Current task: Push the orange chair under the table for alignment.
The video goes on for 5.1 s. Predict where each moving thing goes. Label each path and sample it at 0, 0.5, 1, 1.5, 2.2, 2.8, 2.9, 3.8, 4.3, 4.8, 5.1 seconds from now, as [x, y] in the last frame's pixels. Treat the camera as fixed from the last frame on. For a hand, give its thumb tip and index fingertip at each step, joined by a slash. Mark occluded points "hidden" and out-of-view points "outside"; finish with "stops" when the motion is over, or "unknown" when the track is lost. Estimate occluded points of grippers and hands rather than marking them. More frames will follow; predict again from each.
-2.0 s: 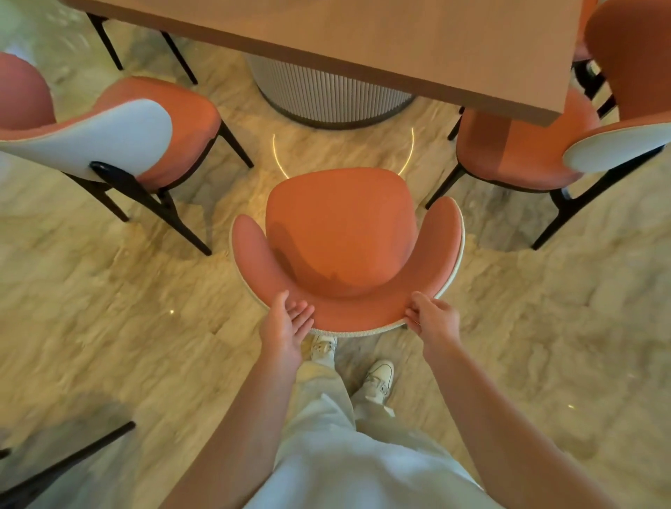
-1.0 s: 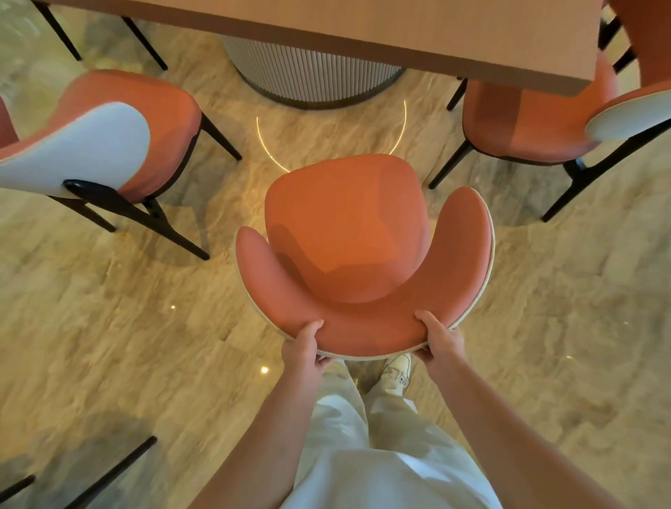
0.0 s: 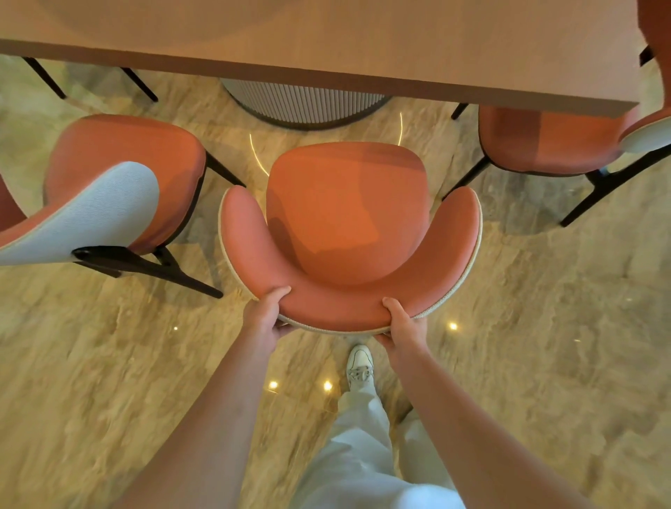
orange chair with white back: [348, 237] [350, 238] [346, 239] [335, 237] [334, 235] [318, 227] [317, 226] [327, 235] [329, 253] stops
left hand: [292, 287]/[281, 293] [282, 312]/[276, 309] [263, 318]/[267, 317] [273, 294]/[272, 304] [294, 286]/[290, 296] [265, 275]/[259, 283] [265, 274]/[258, 284] [237, 294]/[249, 293] [161, 316]/[216, 274] outside outside
right hand: [380, 297]/[394, 301] [386, 309]/[389, 315] [383, 311]/[386, 316] [358, 317]/[369, 317] [367, 298]/[380, 306] [333, 289]/[346, 298] [334, 289]/[347, 297] [368, 309]/[366, 318] [398, 285]/[375, 278] [177, 256]/[213, 183] [50, 258]/[170, 170]

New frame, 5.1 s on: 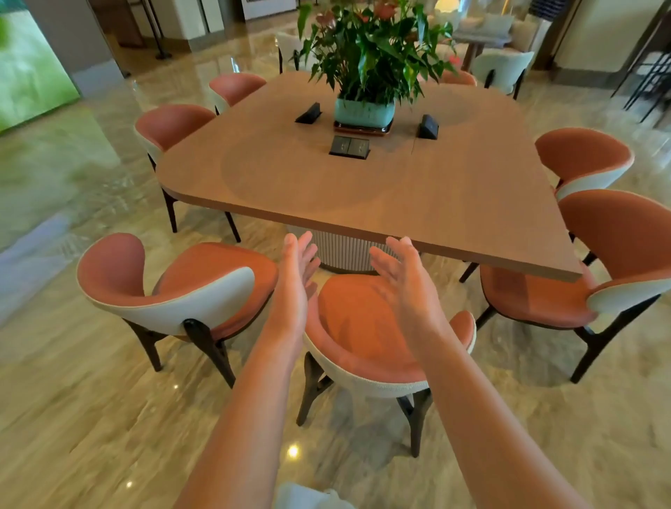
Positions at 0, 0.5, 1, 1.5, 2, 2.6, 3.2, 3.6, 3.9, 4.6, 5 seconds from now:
left hand: [287, 237]/[308, 231] [364, 204]/[388, 207] [572, 194]/[576, 199] outside outside/[653, 185] outside outside outside outside outside outside
right hand: [397, 238]/[386, 239] [485, 237]/[469, 230] outside outside outside outside outside outside outside outside outside

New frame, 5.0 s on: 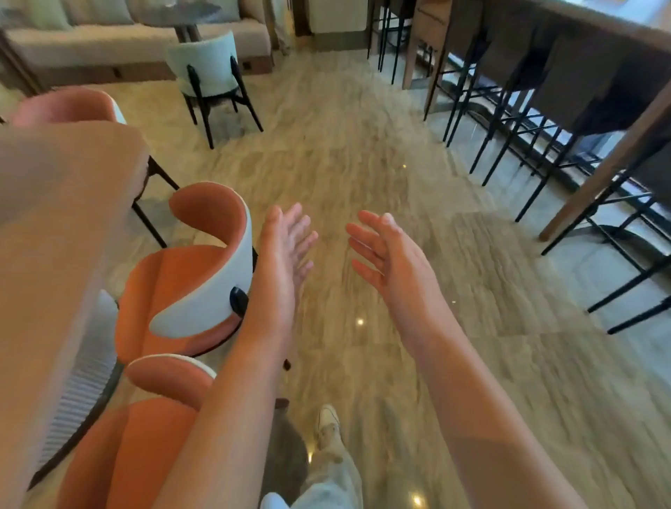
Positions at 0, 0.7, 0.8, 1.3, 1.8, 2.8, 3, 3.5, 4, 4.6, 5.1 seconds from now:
left hand: [270, 206]/[299, 200] [225, 80]/[244, 92] [231, 61]/[248, 74] [211, 33]/[217, 46] outside/[193, 5] outside outside outside outside/[184, 2] [186, 27]/[187, 37] [194, 38]/[195, 49]
right hand: [381, 216]/[356, 214] [302, 66]/[289, 82] [300, 54]/[288, 71] [270, 25]/[262, 43] outside/[235, 3] outside outside outside outside/[202, 5] [205, 28]/[213, 37] [211, 39]/[214, 42]

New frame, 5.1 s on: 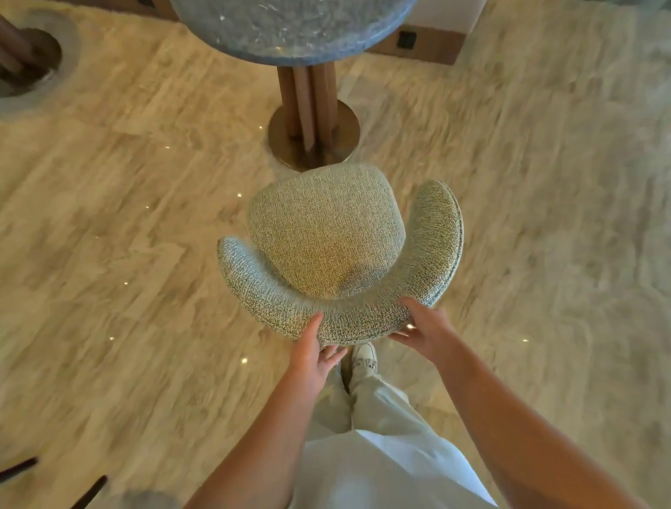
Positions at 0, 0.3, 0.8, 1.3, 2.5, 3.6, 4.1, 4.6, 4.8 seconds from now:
gray-green woven chair: [338, 254] [336, 255] [321, 243] [292, 224] [279, 221] [272, 191] [272, 191] hidden hidden
left hand: [328, 313]/[321, 325] [329, 307]/[322, 325] [290, 287]/[282, 299] [206, 246]/[203, 256] [164, 259]/[170, 266] outside outside outside outside
right hand: [392, 303]/[396, 313] [390, 293]/[398, 304] [359, 280]/[365, 290] [270, 260]/[276, 271] [242, 276]/[238, 281] outside outside outside outside

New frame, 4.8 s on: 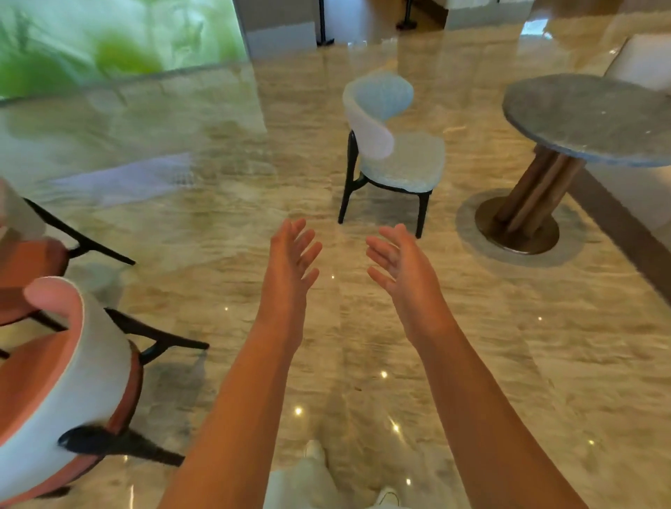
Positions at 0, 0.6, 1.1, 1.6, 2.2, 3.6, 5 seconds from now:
left hand: [286, 219]/[308, 214] [260, 103]/[278, 110] [299, 63]/[312, 73] [317, 35]/[328, 45] [280, 4]/[291, 13] outside/[379, 3] [363, 40]/[363, 48]
right hand: [394, 223]/[378, 226] [319, 111]/[316, 122] [341, 67]/[337, 78] [352, 39]/[348, 53] [313, 16]/[312, 29] [385, 2]/[386, 8] [355, 57]/[356, 61]

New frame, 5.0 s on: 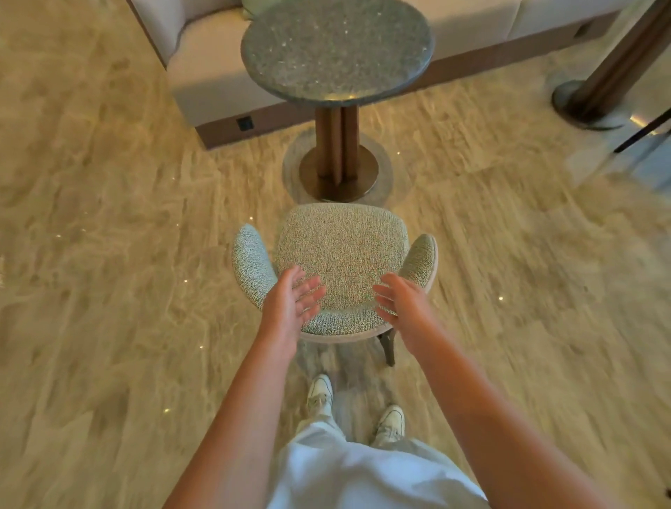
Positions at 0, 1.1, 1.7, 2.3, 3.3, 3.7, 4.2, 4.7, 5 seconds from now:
gray woven chair with pinkish back: [339, 271] [337, 279] [348, 262] [368, 238] [372, 243] [371, 245] [372, 248] [376, 215] [375, 216]
left hand: [297, 267]/[307, 272] [277, 295]/[274, 312] [311, 279]/[306, 290] [359, 248]/[354, 262] [364, 251]/[358, 267] [363, 252]/[359, 265] [362, 262]/[357, 275] [363, 218]/[360, 231] [366, 209]/[360, 230]
right hand: [383, 277]/[376, 278] [352, 306]/[355, 323] [388, 280]/[397, 284] [430, 234]/[438, 235] [433, 243]/[440, 241] [431, 226]/[439, 250] [432, 247]/[437, 248] [431, 209]/[437, 206] [431, 207]/[435, 209]

